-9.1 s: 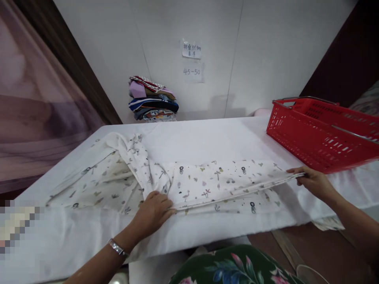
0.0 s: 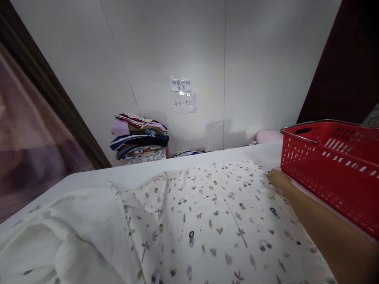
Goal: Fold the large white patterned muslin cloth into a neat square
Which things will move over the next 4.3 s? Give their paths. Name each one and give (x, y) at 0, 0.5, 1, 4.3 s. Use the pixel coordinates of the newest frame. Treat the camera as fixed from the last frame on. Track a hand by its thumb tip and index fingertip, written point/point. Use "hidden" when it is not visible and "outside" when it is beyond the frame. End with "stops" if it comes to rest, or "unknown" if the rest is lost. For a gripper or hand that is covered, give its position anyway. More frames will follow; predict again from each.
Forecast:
large white patterned muslin cloth: (189, 229) (190, 229) (190, 230) (143, 280)

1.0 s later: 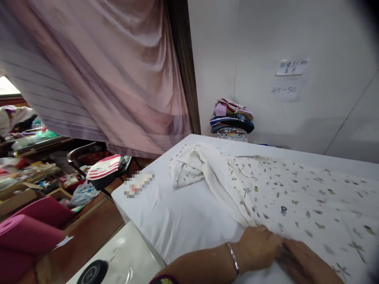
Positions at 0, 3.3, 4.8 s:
large white patterned muslin cloth: (284, 197) (247, 200) (220, 190)
left hand: (277, 252)/(277, 246) (182, 197)/(185, 199) (188, 187)/(192, 186)
right hand: (282, 262)/(273, 246) (303, 280)/(292, 264) (201, 213)/(196, 203)

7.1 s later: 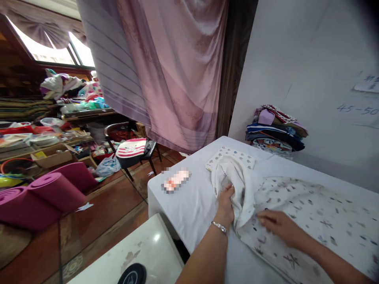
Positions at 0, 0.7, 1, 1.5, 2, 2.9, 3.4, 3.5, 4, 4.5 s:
large white patterned muslin cloth: (293, 213) (282, 222) (282, 224) (288, 236) (286, 229) (294, 251) (303, 244) (304, 245) (310, 249) (342, 262)
left hand: (236, 187)/(236, 184) (240, 190)/(252, 194) (248, 196)/(250, 193) (255, 219)/(259, 217) (218, 216)/(216, 212) (218, 214)/(217, 202) (224, 220)/(228, 214) (224, 220)/(229, 215) (225, 217)/(227, 210) (221, 198)/(226, 192)

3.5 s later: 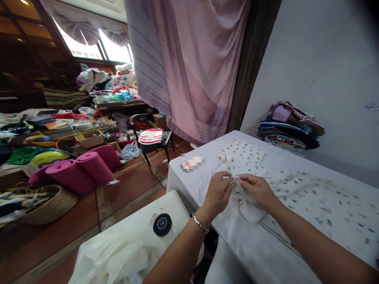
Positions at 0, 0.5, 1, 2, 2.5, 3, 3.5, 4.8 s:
large white patterned muslin cloth: (293, 201) (297, 203) (320, 212) (304, 203) (306, 212) (304, 208) (306, 207) (277, 205)
left hand: (233, 185)/(237, 183) (234, 183)/(236, 179) (232, 170)/(236, 167) (204, 133)/(205, 132) (204, 136)/(205, 135) (203, 137)/(204, 136) (202, 140)/(203, 139) (250, 256)/(249, 258)
right hand: (238, 181)/(233, 179) (242, 184)/(235, 178) (254, 189)/(250, 178) (300, 252)/(283, 232) (257, 210)/(248, 205) (252, 204)/(248, 203) (253, 211)/(242, 200) (243, 167)/(240, 172)

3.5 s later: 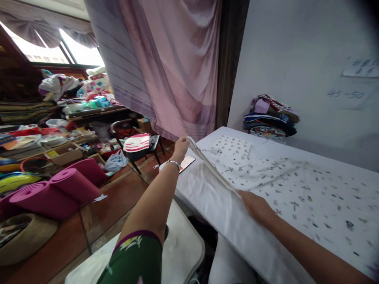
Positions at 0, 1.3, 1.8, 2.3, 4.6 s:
large white patterned muslin cloth: (290, 189) (265, 193) (260, 194) (285, 203) (227, 164)
left hand: (190, 140)/(190, 139) (245, 245)/(245, 247) unknown
right hand: (245, 202)/(235, 193) (231, 161)/(230, 166) (219, 158)/(219, 160) (304, 200)/(299, 197) unknown

